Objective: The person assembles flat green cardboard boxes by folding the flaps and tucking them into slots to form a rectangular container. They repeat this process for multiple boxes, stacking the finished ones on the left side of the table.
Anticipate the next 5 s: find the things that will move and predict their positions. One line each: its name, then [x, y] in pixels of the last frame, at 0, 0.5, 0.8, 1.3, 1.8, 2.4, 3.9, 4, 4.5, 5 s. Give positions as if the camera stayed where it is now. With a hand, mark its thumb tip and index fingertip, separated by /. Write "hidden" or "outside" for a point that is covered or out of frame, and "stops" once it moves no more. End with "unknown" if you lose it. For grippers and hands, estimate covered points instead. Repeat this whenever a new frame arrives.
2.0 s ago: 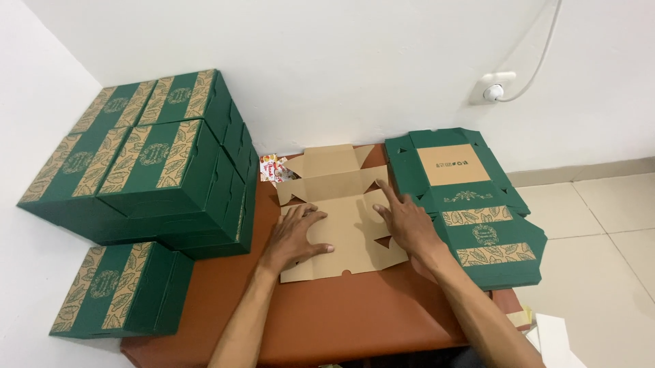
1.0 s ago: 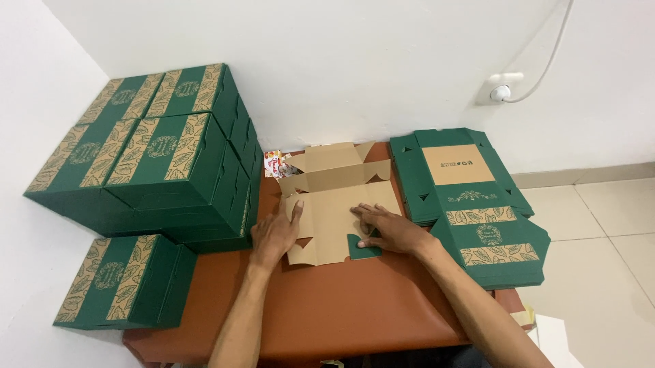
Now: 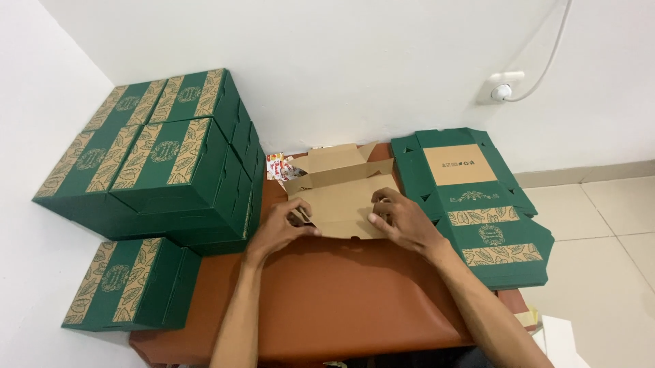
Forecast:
green cardboard box with brown interior: [340, 194] [337, 191] [337, 192] [337, 191] [337, 202] [351, 197] [376, 183] [377, 183] [374, 184] [368, 189]
left hand: [320, 236]/[313, 217] [298, 210]/[284, 235] [299, 219]/[280, 233] [350, 231]/[350, 206] [355, 252]/[346, 231] [346, 245]/[352, 243] [331, 222]/[332, 206] [331, 222]/[331, 211] [333, 228]/[324, 228] [333, 218]/[333, 207]
right hand: [365, 219]/[379, 224] [363, 207]/[365, 193] [357, 212]/[359, 208] [355, 220]/[360, 204] [380, 183]/[401, 164] [382, 187]/[382, 178] [372, 202]/[391, 206] [377, 201]/[390, 205] [382, 203]/[387, 202] [371, 206]/[372, 211]

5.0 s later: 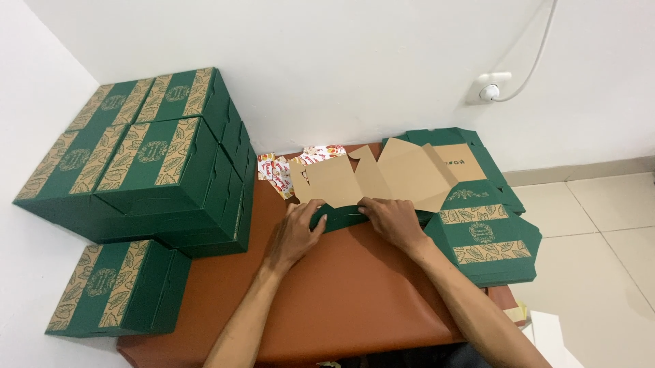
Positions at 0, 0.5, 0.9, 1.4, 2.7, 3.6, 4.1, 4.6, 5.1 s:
green cardboard box with brown interior: [360, 188] [360, 188] [361, 188] [362, 188] [355, 188] [346, 187] [337, 202] [330, 212] [326, 209]
left hand: [326, 218]/[326, 207] [326, 218]/[329, 211] [326, 217]/[332, 209] [325, 217]/[331, 205] [336, 221]/[328, 218] [337, 224]/[333, 221] [315, 228]/[313, 213] [329, 233]/[335, 221] [343, 269]/[347, 231]
right hand: [363, 206]/[364, 210] [354, 213]/[352, 210] [356, 210]/[357, 211] [355, 210]/[357, 212] [385, 216]/[381, 209] [352, 219]/[355, 215] [368, 210]/[368, 214] [367, 197]/[368, 202] [355, 215]/[371, 229]

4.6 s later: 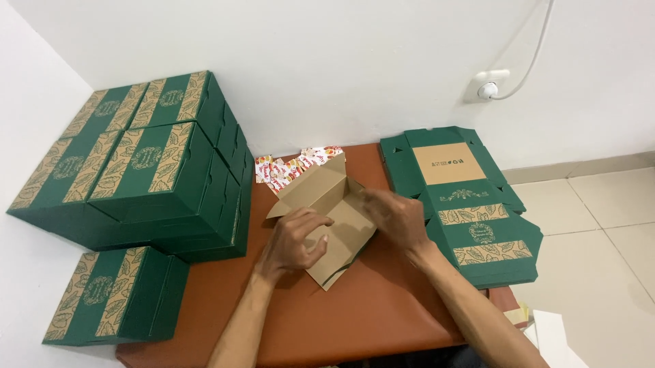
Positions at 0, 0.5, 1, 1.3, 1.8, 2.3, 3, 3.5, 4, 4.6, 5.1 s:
green cardboard box with brown interior: [327, 215] [323, 212] [319, 208] [318, 206] [320, 205] [325, 205] [324, 202] [338, 215] [344, 233] [342, 235] [342, 217]
small white and red thank-you card: hidden hidden hidden hidden hidden hidden hidden [286, 193] [286, 193] [273, 201] [268, 196]
left hand: [327, 236]/[333, 224] [341, 273]/[345, 234] [342, 241]/[342, 238] [330, 227]/[334, 216] [329, 228]/[331, 210] [305, 240]/[325, 231] [333, 230]/[329, 225] [316, 243]/[326, 244] [277, 225]/[277, 184] [280, 225]/[284, 193] [250, 205]/[251, 184]
right hand: [364, 199]/[366, 204] [353, 217]/[369, 231] [364, 211]/[376, 231] [359, 252]/[347, 231] [344, 228]/[352, 226] [356, 221]/[361, 213] [351, 230]/[356, 221] [379, 194]/[366, 206] [363, 202]/[365, 197] [359, 202]/[360, 194] [372, 191]/[375, 177]

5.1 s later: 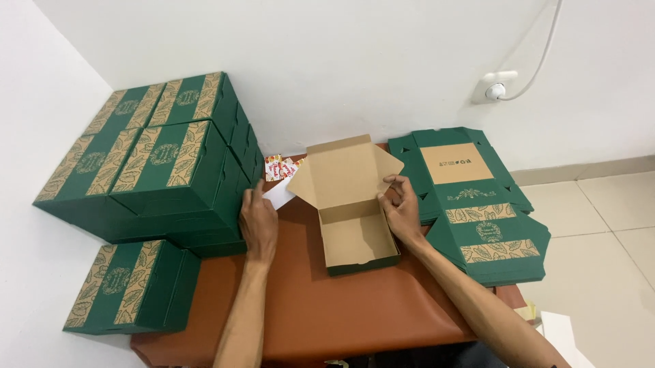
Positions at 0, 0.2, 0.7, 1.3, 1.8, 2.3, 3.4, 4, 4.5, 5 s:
green cardboard box with brown interior: [350, 215] [352, 213] [348, 213] [343, 210] [346, 206] [346, 206] [343, 203] stops
small white and red thank-you card: [278, 194] [286, 190] [330, 201] [350, 213] hidden hidden hidden hidden hidden hidden
left hand: [260, 203]/[262, 182] [268, 202]/[278, 189] [317, 215]/[322, 208] [297, 196]/[297, 188] [310, 208]/[312, 191] [316, 216]/[315, 195] [323, 227]/[329, 197] [322, 224]/[327, 195] [324, 222]/[327, 196] [329, 232]/[327, 200]
right hand: [380, 190]/[383, 176] [384, 190]/[389, 179] [385, 189]/[401, 168] [385, 188]/[382, 186] [385, 199]/[375, 178] [377, 205]/[373, 186] [354, 218]/[347, 201] [354, 223]/[348, 200] [354, 217]/[347, 200] [351, 226]/[348, 204]

